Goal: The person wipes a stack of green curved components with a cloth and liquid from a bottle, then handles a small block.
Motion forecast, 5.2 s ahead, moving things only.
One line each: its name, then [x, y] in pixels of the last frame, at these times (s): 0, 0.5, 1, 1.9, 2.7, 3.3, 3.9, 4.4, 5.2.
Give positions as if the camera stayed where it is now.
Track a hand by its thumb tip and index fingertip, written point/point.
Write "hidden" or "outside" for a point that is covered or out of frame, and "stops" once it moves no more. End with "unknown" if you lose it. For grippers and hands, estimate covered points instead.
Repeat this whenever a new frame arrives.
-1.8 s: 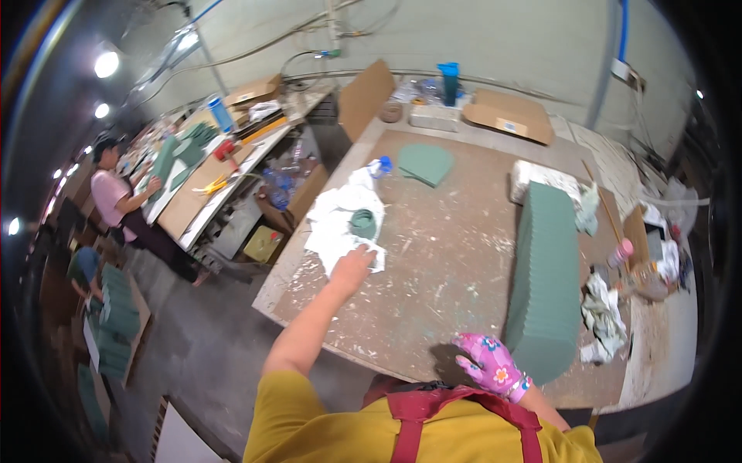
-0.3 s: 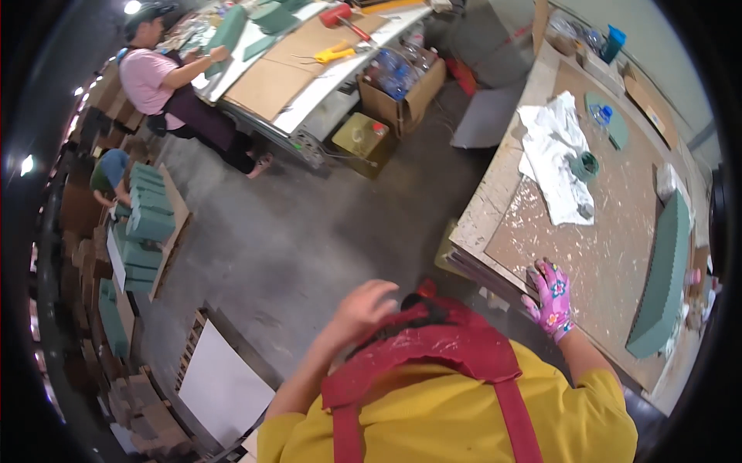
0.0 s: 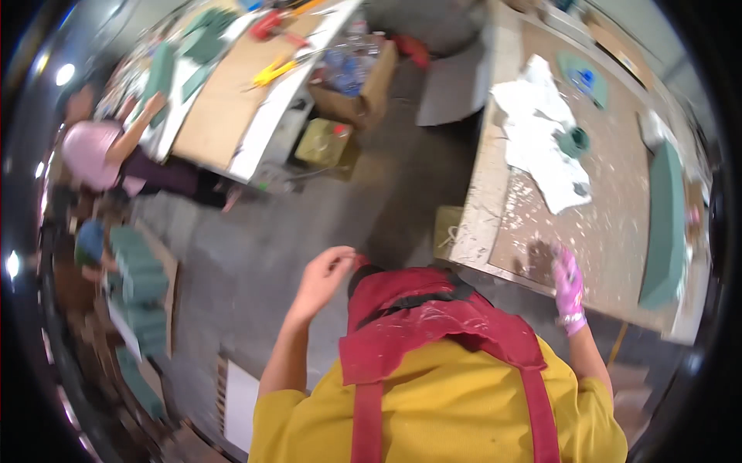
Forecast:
left hand: [346, 263]/[349, 253] [381, 98]/[389, 104] outside/[519, 7] [561, 5]/outside [558, 6]/outside [565, 6]/outside outside [570, 36]/[573, 43] [515, 221]/[515, 213]
right hand: [557, 263]/[550, 245] [575, 238]/[551, 190] [545, 228]/[537, 218] [502, 288]/[495, 289] [502, 281]/[493, 275] [474, 319]/[475, 317] [519, 245]/[511, 247] [526, 280]/[526, 278] [507, 355]/[518, 350]

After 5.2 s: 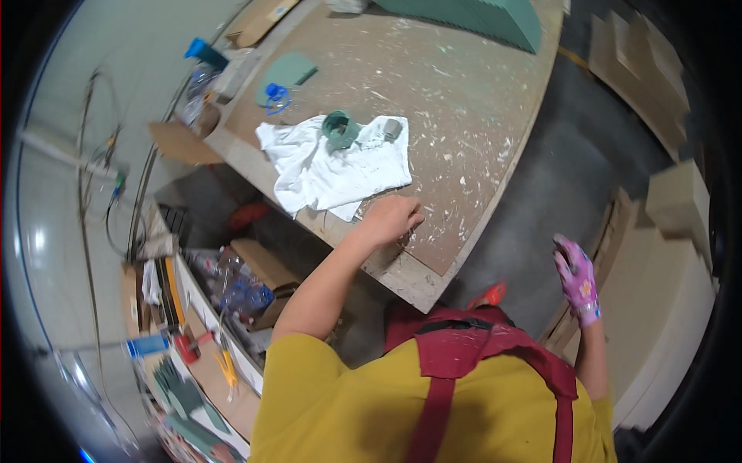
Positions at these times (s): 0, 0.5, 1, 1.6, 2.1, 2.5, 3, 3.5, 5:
small green-stained sponge: [392, 130] [392, 130] [390, 133] [399, 114] [406, 114] [405, 113] [402, 107] [343, 104] [344, 115]
flat paint stirring stick: [342, 130] [342, 130] [342, 130] hidden hidden hidden hidden [319, 145] [339, 129]
left hand: [419, 216]/[411, 211] [424, 221]/[416, 218] [414, 204]/[404, 206] [345, 144]/[335, 145] [342, 138]/[342, 141] [337, 138]/[336, 141] [339, 136]/[337, 143] [304, 152]/[310, 161] [347, 156]/[352, 153]
right hand: [556, 258]/[557, 241] [528, 200]/[519, 187] [400, 136]/[388, 128] [407, 107]/[398, 111] [408, 109]/[398, 113] [405, 105]/[399, 110] [404, 102]/[397, 106] [352, 101]/[340, 98] [341, 106]/[343, 115]

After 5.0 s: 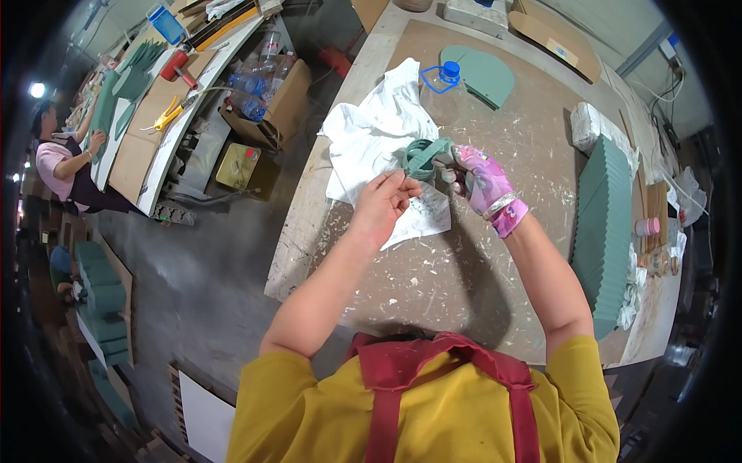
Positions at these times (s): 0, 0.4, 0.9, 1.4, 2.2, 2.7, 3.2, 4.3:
small green-stained sponge: [445, 155] [445, 158] [442, 140] [435, 144] [440, 153] [433, 143] [428, 141] [435, 134]
flat paint stirring stick: [424, 156] [418, 157] [404, 151] [408, 162] [412, 150] [403, 155] [410, 165] [415, 159]
left hand: [398, 172]/[403, 175] [396, 168]/[400, 170] [385, 161]/[390, 164] [389, 174]/[390, 177] [390, 168]/[393, 170] [388, 167]/[390, 170] [393, 175]/[394, 178] [401, 166]/[397, 164]
right hand: [455, 150]/[445, 153] [458, 153]/[446, 155] [446, 145]/[449, 132] [432, 148]/[439, 133] [454, 154]/[441, 154] [433, 151]/[441, 136] [428, 142]/[437, 128] [432, 136]/[436, 127]

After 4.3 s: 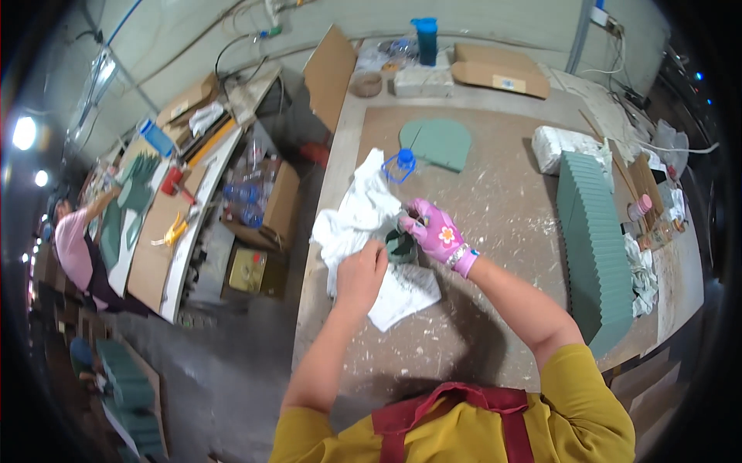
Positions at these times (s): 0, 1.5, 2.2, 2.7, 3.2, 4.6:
small green-stained sponge: [406, 216] [637, 301] [609, 295] [592, 316] [623, 292] [592, 266]
flat paint stirring stick: [392, 245] [397, 227] stops
left hand: [383, 253]/[379, 252] [584, 336]/[566, 297] [585, 335]/[571, 300] [581, 337]/[565, 302] stops
right hand: [403, 220]/[406, 210] [640, 304]/[637, 292] [606, 305]/[609, 287] [600, 314]/[601, 296] [622, 290]/[626, 276] [598, 272]/[599, 260]

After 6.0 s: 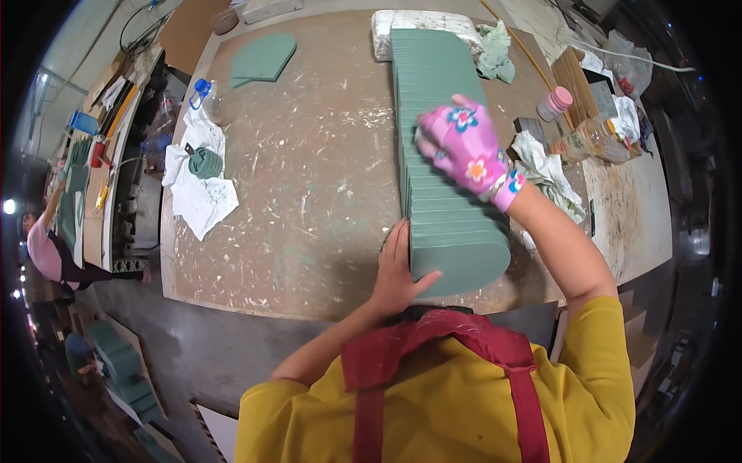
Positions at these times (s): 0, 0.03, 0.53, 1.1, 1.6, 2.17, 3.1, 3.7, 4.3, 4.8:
small green-stained sponge: [421, 135] [410, 146] [430, 118] [502, 132] hidden hidden hidden hidden [455, 104] [423, 64]
left hand: [433, 272]/[402, 220] [434, 273]/[403, 221] [437, 275]/[405, 221] [419, 272]/[396, 221] [338, 145]/[329, 122] [335, 140]/[324, 121] [336, 140]/[328, 122] [336, 140]/[324, 115] unknown
right hand: [423, 155]/[413, 134] [421, 154]/[410, 134] [428, 139]/[423, 119] [496, 129]/[501, 119] [412, 129]/[405, 113] [399, 139]/[400, 130] [415, 114]/[402, 91] [408, 99]/[418, 96] [465, 102]/[471, 92] [411, 76]/[415, 71]

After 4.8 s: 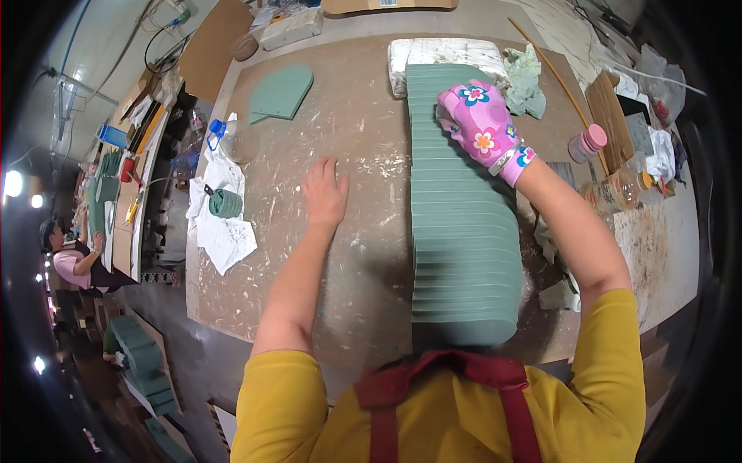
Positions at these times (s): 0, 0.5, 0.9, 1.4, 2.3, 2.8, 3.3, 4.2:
small green-stained sponge: [442, 113] [455, 110] [465, 107] [478, 103] [472, 112] [475, 114] hidden hidden
right hand: [428, 129]/[434, 122] [423, 115]/[419, 106] [420, 120]/[418, 111] [479, 111]/[479, 104] [467, 121]/[466, 109] [482, 114]/[486, 106] [418, 96]/[423, 95] [448, 85]/[451, 76]

